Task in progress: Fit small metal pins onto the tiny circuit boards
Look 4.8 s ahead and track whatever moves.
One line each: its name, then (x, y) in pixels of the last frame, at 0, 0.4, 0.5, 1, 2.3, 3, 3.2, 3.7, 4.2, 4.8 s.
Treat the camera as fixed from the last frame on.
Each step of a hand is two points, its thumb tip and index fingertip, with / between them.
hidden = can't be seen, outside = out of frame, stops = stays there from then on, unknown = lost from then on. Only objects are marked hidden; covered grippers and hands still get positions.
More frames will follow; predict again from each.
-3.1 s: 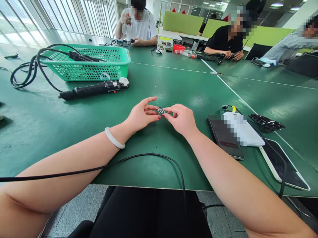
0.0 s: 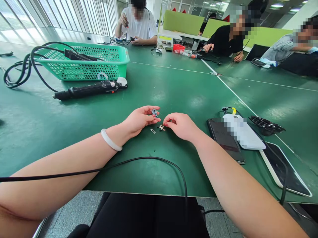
tiny blue circuit board: (155, 113) (156, 114) (157, 115) (159, 116) (159, 114) (155, 114) (156, 114) (161, 119) (154, 112) (159, 118)
small metal pin: (162, 128) (162, 121) (165, 118) (163, 115) hidden hidden hidden hidden hidden hidden
left hand: (156, 116)/(161, 109) (156, 119)/(161, 109) (156, 119)/(162, 110) (161, 121)/(165, 112) (162, 117)/(166, 110) (154, 113)/(160, 109) (156, 114)/(161, 111) (164, 119)/(165, 118) (154, 114)/(159, 108) (159, 118)/(164, 115)
right hand: (166, 124)/(163, 127) (164, 119)/(162, 122) (166, 116)/(164, 117) (166, 115)/(164, 114) (163, 115)/(163, 113) (165, 124)/(163, 127) (166, 120)/(165, 124) (165, 114)/(158, 117) (168, 127)/(168, 128) (172, 121)/(170, 124)

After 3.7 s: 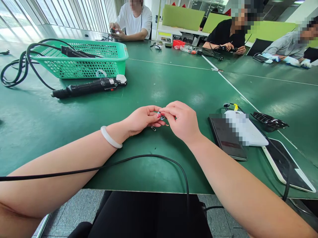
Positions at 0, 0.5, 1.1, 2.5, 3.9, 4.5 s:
tiny blue circuit board: (161, 116) (154, 109) (159, 115) (160, 117) (158, 111) (155, 110)
left hand: (164, 116)/(165, 115) (154, 111)/(158, 105) (159, 115)/(164, 112) (159, 116)/(161, 114) (160, 116)/(159, 109) (156, 112)/(155, 106)
right hand: (165, 111)/(158, 114) (168, 125)/(168, 125) (172, 118)/(170, 122) (168, 113)/(167, 115) (163, 112)/(159, 116) (154, 130)/(155, 129)

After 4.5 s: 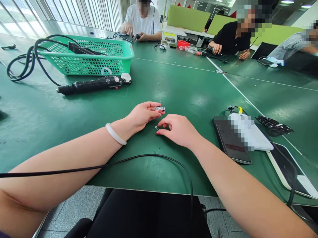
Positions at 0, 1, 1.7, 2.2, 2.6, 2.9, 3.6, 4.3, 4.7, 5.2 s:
tiny blue circuit board: (160, 109) (161, 111) (164, 117) (164, 116) (165, 117) (166, 111) (163, 111) (108, 105) (105, 114) (111, 107)
small rectangular metal clip: (157, 128) (166, 125) (166, 117) hidden hidden hidden hidden hidden hidden hidden
left hand: (161, 112)/(161, 106) (163, 115)/(163, 108) (166, 123)/(166, 115) (165, 122)/(166, 114) (166, 121)/(166, 113) (165, 122)/(163, 101) (163, 107)/(167, 106) (110, 109)/(113, 106) (105, 114)/(107, 113) (120, 110)/(120, 106)
right hand: (158, 129)/(159, 128) (171, 122)/(169, 126) (170, 117)/(168, 120) (168, 117)/(167, 113) (168, 119)/(166, 116) (171, 114)/(167, 111) (164, 114)/(163, 114) (169, 114)/(164, 111) stops

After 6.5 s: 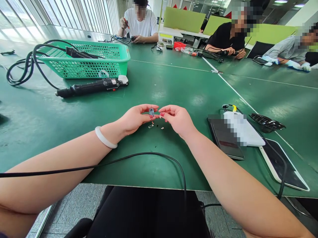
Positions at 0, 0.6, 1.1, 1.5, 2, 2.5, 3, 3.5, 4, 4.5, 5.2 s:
small metal pin: (162, 128) (162, 128) (162, 128) (162, 128) (162, 128) (162, 128) (162, 128) (162, 128) (162, 128) (162, 128) (160, 119)
right hand: (161, 113)/(159, 113) (157, 112)/(159, 115) (157, 111)/(159, 116) (157, 111)/(159, 117) (157, 112)/(156, 115) (159, 111)/(160, 114) (159, 115)/(161, 116) (161, 113)/(161, 115) (156, 114)/(163, 112) (156, 111)/(161, 114) (162, 118)/(161, 121)

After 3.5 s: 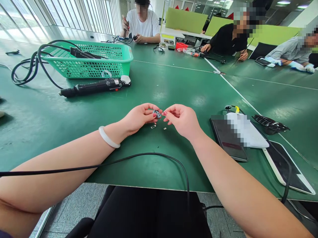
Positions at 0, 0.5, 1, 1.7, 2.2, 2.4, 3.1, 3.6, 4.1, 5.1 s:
tiny blue circuit board: (157, 114) (158, 114) (157, 111) (158, 118) (158, 113) (151, 109) (155, 114) (155, 113) (157, 116) (157, 113)
small metal pin: (165, 129) (165, 129) (165, 129) (163, 119) hidden hidden hidden hidden hidden hidden
left hand: (159, 115)/(158, 111) (162, 117)/(160, 112) (162, 116)/(159, 110) (160, 122)/(160, 112) (158, 117)/(158, 109) (152, 112)/(151, 105) (157, 118)/(156, 111) (157, 117)/(157, 112) (159, 120)/(158, 113) (160, 116)/(158, 110)
right hand: (164, 113)/(164, 116) (159, 114)/(166, 113) (158, 112)/(163, 114) (165, 118)/(164, 121) (167, 113)/(160, 113) (159, 122)/(156, 117) (163, 113)/(158, 115) (165, 114)/(156, 112) (163, 116)/(160, 110) (164, 112)/(160, 110)

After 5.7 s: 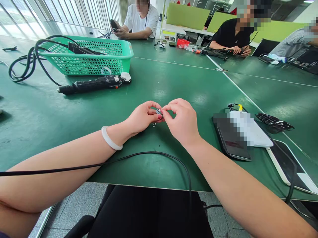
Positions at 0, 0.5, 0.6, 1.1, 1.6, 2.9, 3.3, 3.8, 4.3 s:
tiny blue circuit board: (159, 112) (153, 103) (153, 104) (152, 105) (153, 107) (158, 114) (158, 116) (159, 115) (164, 110)
small rectangular metal clip: (155, 124) (155, 124) (155, 124) (155, 123) (164, 124) (164, 114) (161, 116) hidden hidden
left hand: (163, 116)/(161, 110) (155, 108)/(153, 102) (154, 108)/(153, 101) (154, 109)/(152, 102) (154, 110)/(152, 104) (163, 118)/(157, 111) (164, 121)/(159, 114) (163, 120)/(159, 113) (162, 122)/(159, 104)
right hand: (165, 110)/(161, 113) (169, 110)/(164, 110) (162, 118)/(160, 117) (156, 123)/(154, 121) (167, 124)/(166, 124) (172, 111)/(168, 115) (167, 113)/(164, 117) (165, 116)/(161, 112) (169, 112)/(165, 111)

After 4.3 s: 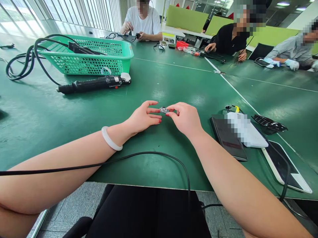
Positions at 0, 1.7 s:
tiny blue circuit board: (163, 110) (95, 108)
left hand: (162, 122)/(159, 105) (93, 106)/(99, 103)

